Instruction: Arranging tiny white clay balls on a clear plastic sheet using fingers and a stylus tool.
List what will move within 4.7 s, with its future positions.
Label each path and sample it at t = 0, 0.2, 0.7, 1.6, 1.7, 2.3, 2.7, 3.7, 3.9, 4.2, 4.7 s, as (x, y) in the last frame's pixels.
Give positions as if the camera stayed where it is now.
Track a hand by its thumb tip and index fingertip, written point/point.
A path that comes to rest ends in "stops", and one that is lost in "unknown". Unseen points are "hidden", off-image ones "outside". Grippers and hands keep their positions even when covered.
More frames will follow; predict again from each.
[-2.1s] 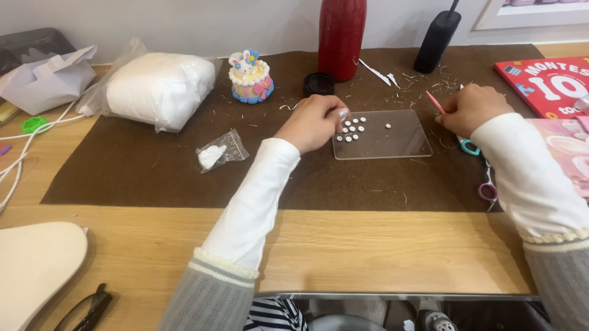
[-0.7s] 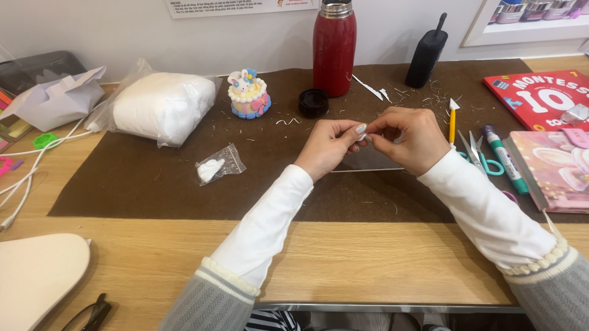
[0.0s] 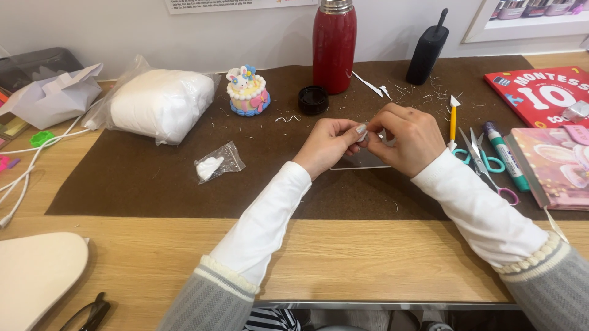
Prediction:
left hand: (363, 128)/(370, 131) (363, 129)/(368, 132) (350, 124)/(353, 128) (348, 162)/(343, 172) (349, 163)/(343, 172) (349, 164)/(345, 173) (349, 164)/(345, 173) (349, 164)/(346, 173) (350, 164)/(346, 174) (350, 164)/(347, 173) (353, 171)/(346, 173)
right hand: (371, 130)/(372, 133) (371, 131)/(374, 131) (388, 136)/(385, 130) (389, 165)/(381, 159) (389, 167)/(376, 155) (397, 166)/(384, 160) (400, 162)/(388, 159) (388, 173)/(375, 163) (392, 172)/(377, 162) (384, 165)/(375, 156) (369, 154)/(363, 149)

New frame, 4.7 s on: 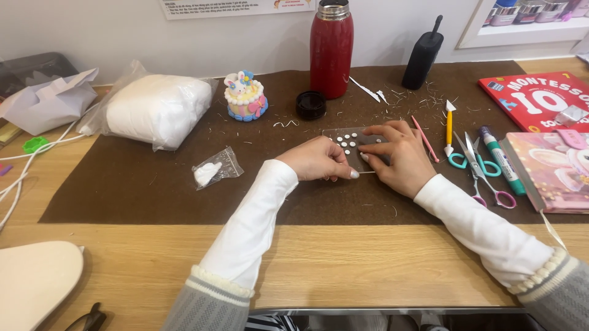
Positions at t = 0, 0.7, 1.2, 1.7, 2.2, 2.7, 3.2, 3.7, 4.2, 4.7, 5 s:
pink stylus tool: (424, 139) (422, 135) (388, 107) (370, 122) (367, 125) (372, 124) (373, 123) (409, 107) (388, 106) (375, 139) (365, 145)
small lump of white clay: hidden hidden hidden hidden hidden hidden hidden hidden (342, 137) (354, 143) (357, 147)
left hand: (350, 175)/(344, 177) (354, 178)/(342, 177) (351, 177)/(345, 175) (351, 178)/(345, 176) (351, 178)/(344, 176) (351, 172)/(351, 154) (351, 170)/(352, 154) (349, 171)/(347, 158) (346, 120)/(353, 133) (354, 128)/(364, 128) (357, 133)/(365, 132)
right hand: (367, 158)/(360, 153) (428, 149)/(441, 156) (373, 133)/(368, 130) (366, 143)/(366, 145) (364, 145)/(365, 147) (364, 142)/(362, 142) (365, 141)/(363, 141) (398, 123)/(395, 127) (384, 121)/(371, 123) (363, 144)/(356, 139) (366, 147)/(362, 143)

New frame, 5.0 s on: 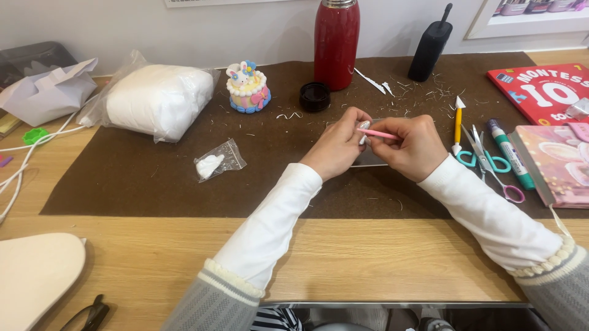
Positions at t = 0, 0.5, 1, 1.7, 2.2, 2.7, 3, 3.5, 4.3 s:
pink stylus tool: (381, 134) (400, 115) (390, 128) (404, 121) (403, 127) (418, 113) (394, 155) (405, 163) (427, 135)
small lump of white clay: (363, 140) (361, 137) (365, 139) (366, 139) (362, 137) (361, 142) (357, 152) (358, 148) (359, 143)
left hand: (363, 126)/(371, 125) (359, 123)/(367, 119) (366, 121)/(374, 121) (369, 128)/(377, 132) (366, 130)/(373, 129) (367, 134)/(372, 135) (358, 145)/(365, 147) (360, 149)/(365, 150) (364, 132)/(380, 132)
right hand: (371, 140)/(367, 136) (385, 134)/(383, 132) (374, 136)/(369, 130) (382, 131)/(379, 125) (380, 126)/(374, 119) (388, 124)/(388, 115) (396, 151)/(388, 145) (397, 154)/(394, 151) (387, 137)/(385, 126)

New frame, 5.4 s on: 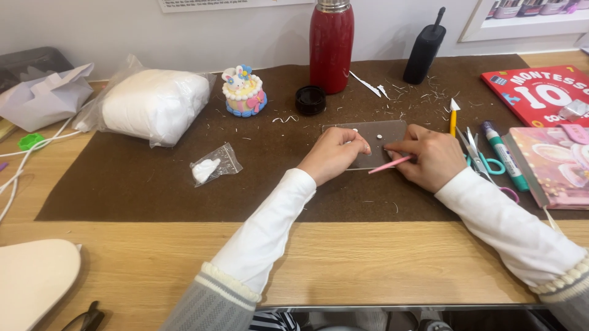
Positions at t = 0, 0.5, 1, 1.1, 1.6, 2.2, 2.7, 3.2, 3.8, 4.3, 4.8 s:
pink stylus tool: (392, 164) (398, 168) (396, 173) (397, 183) (396, 179) (402, 171) (425, 108) (410, 121) (404, 123) (387, 126) (391, 124)
small lump of white clay: hidden hidden (347, 145) (348, 144) (349, 144) (349, 144) (347, 142) (346, 144) (347, 143) (323, 132) (331, 136)
tiny white clay ball: hidden hidden hidden hidden hidden (374, 151) (384, 150) (384, 150) (382, 152) (353, 148) (354, 152)
left hand: (363, 145)/(369, 151) (362, 147)/(363, 156) (365, 152)/(363, 158) (365, 152)/(364, 157) (366, 152)/(364, 158) (366, 152)/(364, 159) (362, 145)/(362, 151) (362, 151)/(363, 154) (362, 149)/(363, 153) (342, 137)/(345, 140) (346, 142)/(349, 146)
right hand: (394, 154)/(391, 150) (393, 159)/(385, 149) (388, 164)/(380, 155) (387, 173)/(373, 162) (394, 170)/(377, 156) (397, 166)/(382, 150) (405, 108)/(396, 125) (389, 122)/(391, 136) (382, 127)/(387, 140) (363, 135)/(363, 141) (368, 130)/(365, 138)

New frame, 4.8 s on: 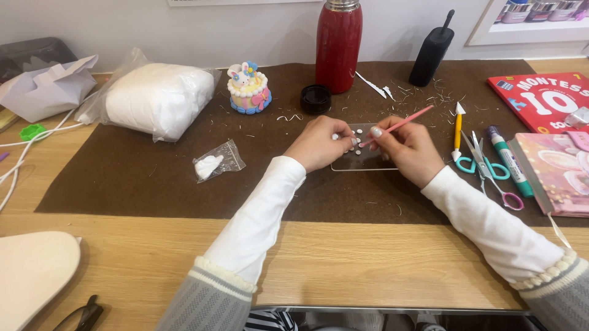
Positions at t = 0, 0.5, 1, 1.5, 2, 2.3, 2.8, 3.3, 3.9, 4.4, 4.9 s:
pink stylus tool: (397, 126) (405, 146) (395, 157) (406, 148) (411, 144) (425, 134) (404, 147) (413, 140) (415, 144) stops
small lump of white clay: (335, 136) (347, 139) (360, 143) (372, 134) (374, 136) (354, 135) (354, 130) (350, 127) (352, 132) stops
left hand: (350, 142)/(353, 146) (369, 132)/(377, 142) (344, 90)/(370, 119) (371, 128)/(378, 133) (372, 136)/(377, 140) (356, 128)/(365, 132) (381, 130)/(379, 134) (379, 127)/(383, 122) (378, 131)/(382, 136) (375, 137)/(382, 136) (372, 138)/(378, 139)
right hand: (373, 131)/(370, 139) (373, 134)/(372, 131) (371, 141)/(368, 145) (383, 130)/(377, 130) (384, 132)/(383, 131) (394, 122)/(390, 119) (383, 130)/(373, 124) (389, 125)/(376, 112) (379, 136)/(380, 128) (383, 135)/(380, 132) (385, 135)/(379, 134)

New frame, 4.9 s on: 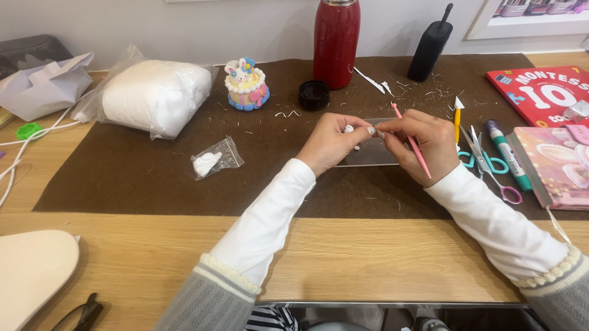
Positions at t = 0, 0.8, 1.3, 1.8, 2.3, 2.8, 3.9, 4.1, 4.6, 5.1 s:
pink stylus tool: (412, 141) (405, 162) (419, 164) (413, 161) (415, 158) (422, 166) (418, 164) (424, 154) (414, 115) (407, 121)
left hand: (371, 133)/(377, 134) (366, 140)/(362, 150) (367, 146)/(362, 154) stops
right hand: (384, 131)/(378, 129) (390, 155)/(384, 153) (410, 156)/(397, 157) (402, 154)/(391, 155) (407, 155)/(398, 155) (411, 160)/(395, 158) (396, 158)/(389, 156) (402, 150)/(389, 143) (391, 123)/(390, 136) (386, 131)/(388, 142)

